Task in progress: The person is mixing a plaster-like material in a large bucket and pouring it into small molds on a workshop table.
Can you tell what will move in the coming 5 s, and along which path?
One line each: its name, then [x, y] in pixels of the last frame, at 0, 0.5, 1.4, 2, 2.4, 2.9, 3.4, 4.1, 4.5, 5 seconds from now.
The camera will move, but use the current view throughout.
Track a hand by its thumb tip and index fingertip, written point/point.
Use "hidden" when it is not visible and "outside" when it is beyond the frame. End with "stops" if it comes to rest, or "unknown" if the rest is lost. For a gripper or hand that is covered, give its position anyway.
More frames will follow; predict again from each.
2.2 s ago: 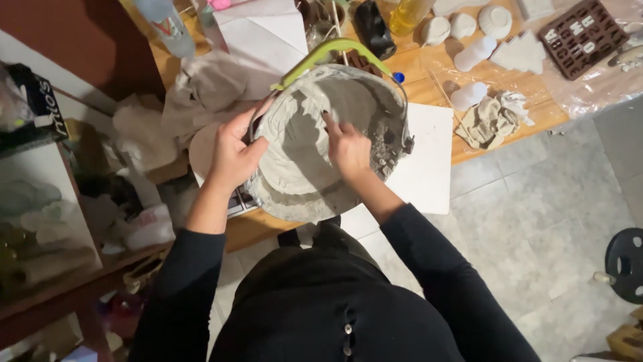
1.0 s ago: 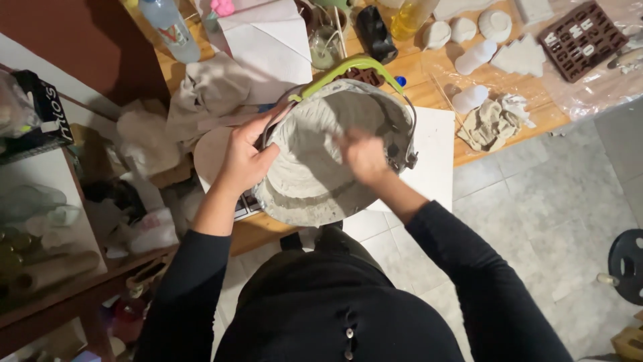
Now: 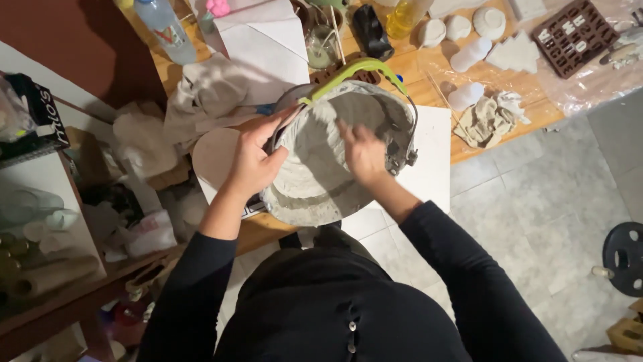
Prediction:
plaster bucket with green handle: [338, 151] [339, 150] [342, 151] [341, 148] [342, 147] [341, 143] [299, 116] [297, 103] stops
spoon with dark blue handle: [339, 123] [338, 148] [330, 165] [336, 158] [330, 159] [311, 169] [351, 154] [412, 156] [411, 153] [417, 158]
left hand: [285, 145]/[296, 107] [283, 145]/[294, 106] [290, 149]/[300, 110] [292, 149]/[296, 109] [301, 151]/[304, 111] [293, 153]/[294, 116] [249, 131]/[241, 95] [250, 106]/[244, 67] stops
right hand: [351, 149]/[339, 132] [353, 161]/[337, 146] [350, 176]/[339, 155] [350, 172]/[340, 152] [340, 173]/[341, 161] [320, 179]/[315, 179] [376, 172]/[364, 167] [417, 173]/[419, 159] [415, 171]/[417, 156] [424, 172]/[423, 163]

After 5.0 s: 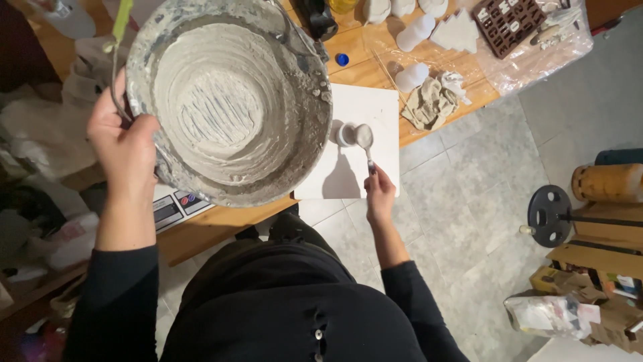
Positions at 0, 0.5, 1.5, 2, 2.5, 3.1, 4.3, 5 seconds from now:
plaster bucket with green handle: [228, 101] [232, 94] [202, 125] stops
spoon with dark blue handle: [368, 154] [323, 131] [267, 176] stops
small round white mold: [348, 134] [348, 134] [372, 152] [390, 150] [395, 142] [404, 137] [390, 138] [374, 152]
left hand: [155, 114]/[137, 64] [144, 98]/[130, 43] [363, 180]/[356, 153] [374, 168]/[371, 142] [381, 160]/[379, 136] [386, 155]/[386, 131] [378, 159]/[373, 138] [256, 233]/[252, 226]
right hand: [375, 172]/[373, 162] [341, 155]/[336, 138] [377, 169]/[381, 144] [396, 168]/[400, 141] [397, 160]/[397, 134] [401, 154]/[407, 128] [385, 159]/[385, 138] [410, 145]/[406, 136]

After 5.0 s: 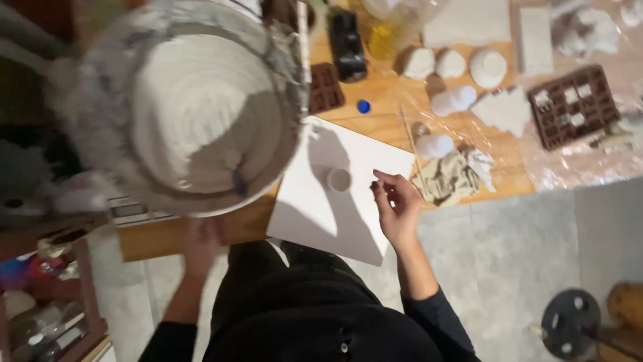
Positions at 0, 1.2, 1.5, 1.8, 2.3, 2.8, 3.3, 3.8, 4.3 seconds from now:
plaster bucket with green handle: [189, 109] [207, 122] [200, 128] [201, 129] [200, 140] [199, 155] [192, 150] [187, 151] [161, 102]
spoon with dark blue handle: [237, 175] [204, 148] [193, 102] [248, 132] [249, 132] [223, 167] [180, 174] [182, 184] [246, 190]
left hand: [210, 222]/[209, 214] [34, 150]/outside [29, 143]/outside [38, 141]/[13, 89] [39, 159]/[13, 109] [34, 184]/[14, 138] [44, 183]/[25, 143] [52, 186]/[30, 147] [48, 129]/[17, 80]
right hand: [376, 185]/[375, 174] [177, 157]/[181, 150] [170, 126]/[141, 99] [230, 149]/[214, 118] [236, 149]/[220, 121] [206, 186]/[206, 171] [171, 190]/[160, 175] [176, 198]/[169, 189] [248, 228]/[242, 210]

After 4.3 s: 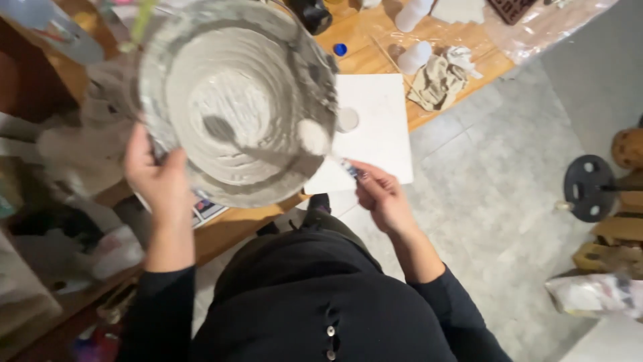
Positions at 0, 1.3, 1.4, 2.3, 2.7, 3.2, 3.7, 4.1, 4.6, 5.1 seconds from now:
plaster bucket with green handle: [237, 103] [236, 93] [237, 93] [234, 82] [297, 96] stops
spoon with dark blue handle: [334, 156] [379, 135] [381, 134] [296, 153] stops
small round white mold: [347, 120] [347, 120] [347, 120] [347, 120] [347, 120] [394, 133] [399, 130] [398, 128] stops
left hand: [182, 147]/[150, 110] [177, 121]/[150, 77] [178, 121]/[153, 78] [163, 113]/[147, 70] [315, 214]/[321, 195] [387, 147]/[386, 124] [391, 148]/[385, 126] [387, 149]/[379, 127] [390, 140]/[386, 119] [387, 141]/[384, 121]
right hand: [363, 177]/[350, 165] [392, 152]/[385, 143] [394, 152]/[389, 144] [395, 139]/[393, 120] [390, 155]/[396, 134] [401, 148]/[399, 123] [404, 147]/[401, 120] [408, 147]/[406, 118] [406, 143]/[405, 117] [401, 144]/[400, 120]

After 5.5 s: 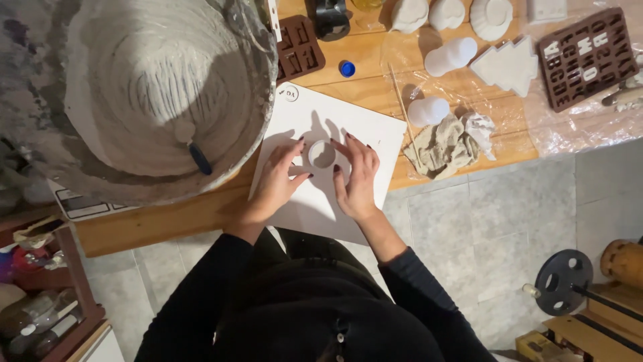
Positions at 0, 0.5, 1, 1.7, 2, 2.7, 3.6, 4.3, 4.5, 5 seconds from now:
left hand: [308, 176]/[303, 141] [306, 177]/[300, 140] [306, 176]/[298, 139] [314, 174]/[309, 149] [314, 173]/[311, 153] [315, 172]/[314, 151] [303, 165]/[304, 138] [321, 174]/[311, 144] [324, 179]/[319, 140] [325, 179]/[320, 144]
right hand: [340, 172]/[348, 138] [330, 169]/[336, 133] [393, 172]/[404, 155] [398, 158]/[391, 154] [367, 141]/[354, 134] [361, 141]/[346, 140] [365, 162]/[357, 149] [355, 142]/[341, 138] [365, 150]/[353, 147] [355, 131]/[343, 129]

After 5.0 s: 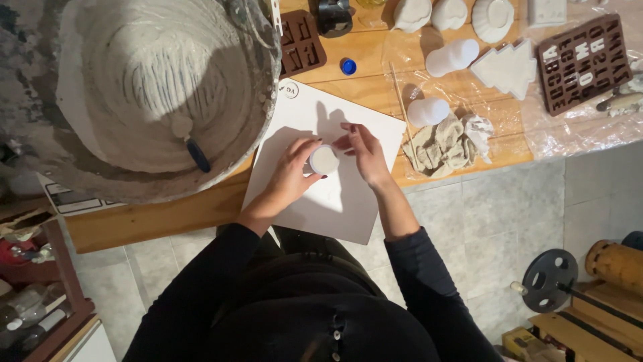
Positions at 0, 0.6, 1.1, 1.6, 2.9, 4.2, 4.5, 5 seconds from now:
thin wooden skewer: [404, 113] [404, 113] [404, 113] [404, 113] [412, 107] [376, 171] [374, 177] [365, 136]
left hand: [322, 177]/[319, 142] [316, 179]/[320, 131] [317, 175]/[309, 132] [318, 176]/[310, 133] [318, 177]/[310, 136] [319, 179]/[315, 147] stops
right hand: [354, 129]/[341, 127] [370, 142]/[355, 139] [355, 137]/[341, 137] [354, 139]/[345, 136] [420, 153]/[423, 151] [426, 191]/[423, 188] [423, 196]/[419, 192] [396, 165]/[398, 160]

